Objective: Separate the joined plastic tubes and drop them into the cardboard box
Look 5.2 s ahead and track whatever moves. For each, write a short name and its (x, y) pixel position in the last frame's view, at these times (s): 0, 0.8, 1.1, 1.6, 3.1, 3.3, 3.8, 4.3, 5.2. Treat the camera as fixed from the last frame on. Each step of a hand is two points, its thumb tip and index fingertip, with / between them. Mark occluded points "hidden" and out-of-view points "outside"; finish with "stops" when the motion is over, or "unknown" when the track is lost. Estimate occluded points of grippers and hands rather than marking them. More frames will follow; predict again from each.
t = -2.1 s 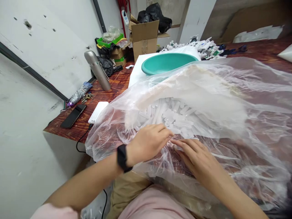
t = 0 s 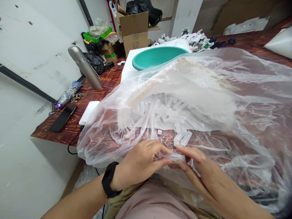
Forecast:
bunch of translucent plastic tubes: (172, 157) (157, 127) (154, 121) (163, 127) (174, 165) (178, 173) (177, 171) (165, 149) (174, 168)
left hand: (172, 162)/(171, 157) (159, 120)/(150, 115) (151, 123)/(150, 117) (160, 129)/(160, 126) (168, 167)/(175, 160) (169, 167)/(176, 160) (173, 172)/(177, 166) (170, 154)/(169, 149) (172, 166)/(177, 160)
right hand: (181, 163)/(174, 145) (160, 139)/(154, 136) (175, 136)/(168, 129) (184, 137)/(179, 130) (185, 172)/(179, 162) (182, 172)/(180, 166) (187, 161)/(184, 166) (182, 149)/(172, 142) (188, 166)/(180, 151)

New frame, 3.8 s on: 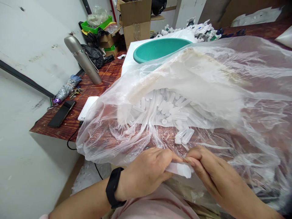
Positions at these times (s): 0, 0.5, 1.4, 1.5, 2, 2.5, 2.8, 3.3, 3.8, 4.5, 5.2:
bunch of translucent plastic tubes: (179, 169) (166, 146) (176, 166) (171, 162) (175, 156) (181, 115) (183, 115) (180, 128) (179, 153) (176, 159) (175, 154)
left hand: (175, 170)/(179, 164) (172, 151)/(171, 147) (173, 165)/(179, 158) (171, 164)/(178, 157) (176, 161)/(178, 156) (178, 116)/(178, 113) (179, 117)/(177, 116) (193, 135)/(188, 133) (183, 154)/(188, 147) (177, 155)/(183, 151) (180, 156)/(178, 156)
right hand: (190, 160)/(186, 164) (185, 148)/(174, 139) (191, 165)/(183, 149) (188, 168)/(180, 148) (187, 161)/(179, 147) (184, 124)/(177, 125) (184, 123)/(179, 124) (206, 126)/(197, 118) (199, 152)/(193, 146) (194, 159)/(185, 139) (191, 160)/(179, 147)

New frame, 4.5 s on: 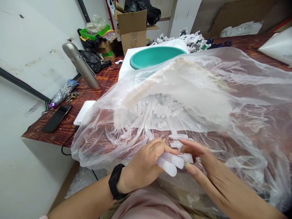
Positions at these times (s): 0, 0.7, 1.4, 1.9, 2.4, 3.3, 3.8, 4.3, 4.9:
bunch of translucent plastic tubes: (170, 163) (169, 158) (163, 109) (155, 128) (160, 156) (163, 159) (159, 145) (154, 104) (166, 113)
left hand: (171, 159)/(177, 155) (174, 160)/(172, 160) (162, 113)/(159, 111) (164, 134)/(157, 131) (160, 148)/(168, 146) (165, 152)/(169, 150) (164, 150)/(159, 147) (154, 109)/(153, 103) (171, 120)/(164, 117)
right hand: (188, 162)/(178, 143) (185, 164)/(173, 151) (170, 127)/(165, 124) (176, 131)/(167, 122) (182, 157)/(171, 141) (183, 155)/(173, 136) (175, 152)/(166, 138) (161, 126)/(157, 120) (188, 125)/(185, 114)

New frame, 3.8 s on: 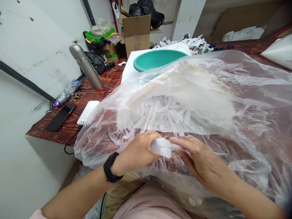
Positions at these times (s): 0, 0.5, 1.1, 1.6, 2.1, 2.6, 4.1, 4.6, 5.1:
bunch of translucent plastic tubes: (162, 147) (157, 106) (169, 115) (166, 143) (148, 132) (153, 143) (176, 116) (172, 148) (168, 156)
left hand: (167, 151)/(162, 148) (157, 111)/(156, 105) (174, 121)/(167, 119) (172, 149)/(176, 140) (168, 132)/(160, 128) (172, 146)/(171, 143) (171, 118)/(171, 116) (171, 140)/(174, 137) (169, 147)/(169, 144)
right hand: (178, 154)/(169, 139) (164, 128)/(160, 122) (191, 127)/(188, 117) (194, 148)/(180, 140) (179, 151)/(181, 143) (182, 153)/(178, 136) (184, 128)/(178, 123) (193, 144)/(186, 132) (183, 149)/(178, 140)

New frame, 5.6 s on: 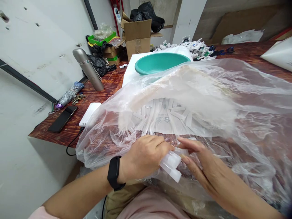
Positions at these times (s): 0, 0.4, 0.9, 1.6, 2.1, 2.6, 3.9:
bunch of translucent plastic tubes: (171, 164) (171, 171) (166, 181) (68, 189) hidden hidden hidden
translucent plastic tube: hidden hidden hidden (187, 142) (187, 142) hidden (183, 157)
left hand: (172, 154)/(170, 152) (172, 159)/(171, 155) (165, 163)/(165, 163) (76, 194)/(73, 191) (158, 176)/(157, 176) (192, 144)/(193, 134) (181, 152)/(178, 146)
right hand: (183, 157)/(176, 143) (183, 162)/(174, 146) (179, 167)/(169, 153) (179, 152)/(169, 146) (210, 143)/(202, 137) (218, 152)/(213, 146) (193, 166)/(183, 149)

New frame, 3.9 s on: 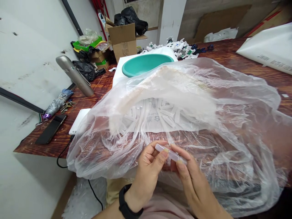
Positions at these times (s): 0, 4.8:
large clear plastic bag of tubes: (171, 121) (144, 92)
left hand: (167, 149)/(166, 143) (135, 88)/(142, 87)

